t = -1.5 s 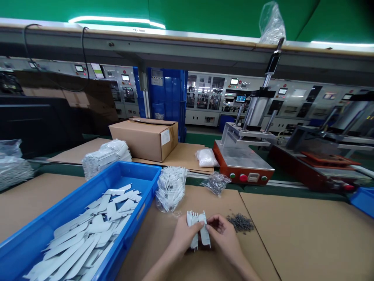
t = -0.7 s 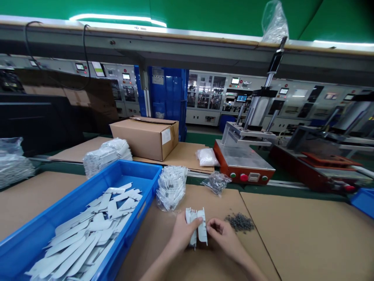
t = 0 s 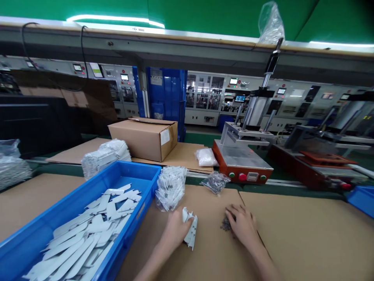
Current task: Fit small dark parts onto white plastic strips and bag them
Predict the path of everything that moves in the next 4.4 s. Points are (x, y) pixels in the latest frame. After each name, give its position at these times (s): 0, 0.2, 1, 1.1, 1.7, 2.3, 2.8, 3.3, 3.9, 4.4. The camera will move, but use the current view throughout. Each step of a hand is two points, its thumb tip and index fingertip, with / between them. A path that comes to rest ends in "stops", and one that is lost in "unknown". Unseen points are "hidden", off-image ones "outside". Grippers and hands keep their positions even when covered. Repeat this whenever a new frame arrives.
bunch of white plastic strips: (186, 215) (187, 215) (193, 219) (191, 218) (191, 218) (185, 221) (187, 222) (191, 226) (191, 225) (192, 232)
left hand: (190, 217)/(188, 216) (192, 217)/(190, 216) (205, 222)/(200, 221) (204, 220)/(199, 219) (204, 220)/(199, 219) (193, 210)/(191, 213) (196, 212)/(192, 219) (199, 215)/(195, 216) (202, 219)/(197, 220) (206, 225)/(199, 219)
right hand: (230, 211)/(227, 208) (230, 212)/(226, 209) (207, 222)/(207, 224) (207, 224)/(207, 225) (208, 223)/(209, 222) (218, 215)/(214, 215) (218, 219)/(218, 221) (206, 227)/(202, 228) (204, 228)/(206, 225) (207, 224)/(206, 223)

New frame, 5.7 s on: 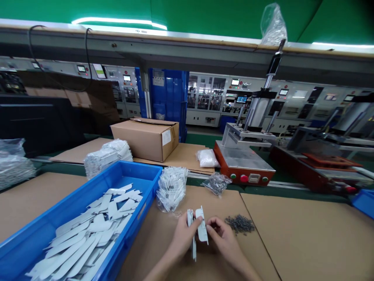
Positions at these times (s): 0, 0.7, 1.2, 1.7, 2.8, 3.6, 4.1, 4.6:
bunch of white plastic strips: (192, 228) (189, 220) (189, 224) (188, 226) (185, 219) (187, 214) (190, 218) (192, 219)
left hand: (201, 217)/(197, 222) (198, 220)/(194, 223) (193, 212)/(190, 205) (192, 210)/(192, 213) (189, 205)/(187, 209) (194, 209)/(192, 210) (198, 214)/(196, 213) (201, 216)/(200, 216)
right hand: (208, 225)/(207, 228) (217, 220)/(217, 224) (224, 226)/(223, 228) (224, 216)/(222, 212) (209, 230)/(204, 226) (208, 223)/(209, 227) (206, 230)/(203, 229) (207, 232)/(201, 234)

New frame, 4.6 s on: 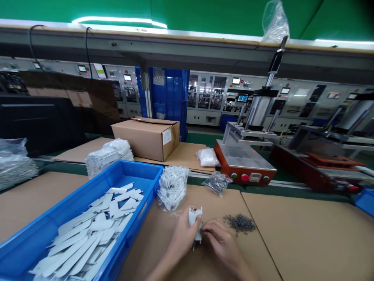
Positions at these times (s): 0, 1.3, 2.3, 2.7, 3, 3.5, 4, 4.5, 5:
bunch of white plastic strips: (193, 218) (190, 217) (191, 216) (182, 213) (187, 226) (187, 224) (192, 222) (196, 229) (195, 220)
white plastic strip: (199, 222) (200, 225) (197, 226) (194, 230) hidden hidden hidden hidden hidden
left hand: (201, 215)/(201, 215) (201, 213)/(199, 213) (197, 215)/(197, 216) (188, 210)/(187, 205) (191, 207)/(190, 209) (197, 212)/(193, 212) (205, 217)/(201, 221) (201, 217)/(202, 215) (202, 217)/(200, 220)
right hand: (208, 231)/(202, 233) (207, 228)/(206, 231) (213, 225)/(210, 229) (219, 228)/(217, 229) (227, 211)/(226, 211) (219, 218)/(218, 218) (208, 224)/(206, 226) (212, 222)/(210, 224) (208, 227)/(206, 228)

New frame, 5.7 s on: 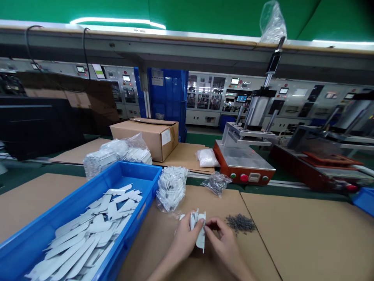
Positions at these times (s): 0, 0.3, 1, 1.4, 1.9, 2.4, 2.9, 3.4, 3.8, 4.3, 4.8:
white plastic strip: (201, 233) (199, 227) (199, 227) (200, 231) (194, 229) hidden hidden hidden hidden hidden hidden
white plastic strip: hidden hidden hidden hidden hidden hidden (201, 229) (202, 230) (203, 230) (200, 223) (200, 217)
left hand: (202, 219)/(201, 221) (200, 216)/(198, 220) (199, 215)/(197, 219) (201, 219)/(200, 223) (194, 216)/(195, 215) (196, 211)/(194, 215) (199, 218)/(201, 222) (201, 219)/(202, 224) (202, 218)/(202, 222) (204, 221)/(201, 218) (203, 216)/(201, 214)
right hand: (207, 227)/(206, 226) (204, 232)/(205, 229) (206, 228)/(204, 232) (204, 232)/(204, 238) (222, 220)/(221, 219) (215, 220)/(213, 221) (208, 229)/(204, 228) (208, 227)/(206, 226) (207, 226)/(207, 225) stops

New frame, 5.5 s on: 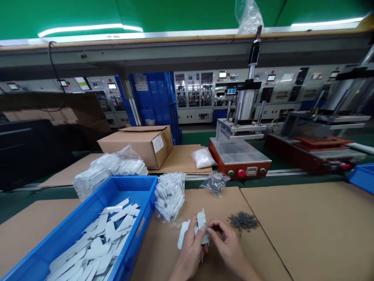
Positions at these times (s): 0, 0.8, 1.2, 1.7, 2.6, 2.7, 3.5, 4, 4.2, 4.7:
bunch of white plastic strips: (198, 228) (198, 231) (198, 232) (187, 223) (194, 230) (194, 231) (197, 234) (196, 229) (195, 236) (196, 233)
white plastic strip: (202, 226) (203, 232) (203, 231) (196, 236) hidden hidden hidden hidden hidden hidden
left hand: (203, 227)/(201, 219) (204, 229)/(206, 227) (204, 229)/(207, 230) (190, 225)/(187, 212) (201, 228)/(202, 227) (202, 228)/(202, 227) (204, 234)/(207, 238) (199, 225)/(203, 226) (196, 220)/(199, 220) (201, 227)/(201, 225)
right hand: (211, 229)/(210, 231) (210, 232)/(209, 236) (211, 232)/(211, 238) (228, 224)/(227, 222) (223, 216)/(223, 215) (222, 217)/(223, 215) (211, 232)/(208, 230) (214, 230)/(211, 229) (210, 233)/(208, 232) (206, 236)/(207, 235)

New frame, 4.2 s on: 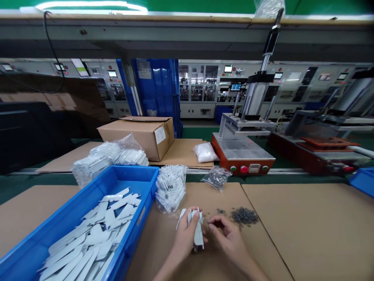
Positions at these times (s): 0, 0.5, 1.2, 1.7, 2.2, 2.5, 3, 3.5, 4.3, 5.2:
bunch of white plastic strips: (196, 228) (198, 224) (195, 222) (190, 217) (195, 223) (198, 224) (194, 225) (196, 224) (194, 221) (191, 216)
white plastic strip: hidden (203, 236) (202, 232) (197, 229) hidden hidden hidden hidden hidden hidden
left hand: (198, 212)/(200, 213) (203, 220)/(203, 218) (201, 218)/(201, 214) (195, 216)/(194, 211) (203, 221)/(204, 224) (208, 223)/(209, 231) (197, 212)/(200, 215) (201, 218)/(201, 218) (199, 215)/(199, 214) (195, 217)/(192, 213)
right hand: (212, 225)/(209, 225) (208, 228)/(208, 228) (210, 231)/(208, 235) (213, 220)/(209, 219) (213, 220)/(210, 217) (213, 223)/(211, 220) (209, 227)/(206, 226) (204, 228)/(205, 228) (207, 232)/(205, 235) (232, 212)/(229, 210)

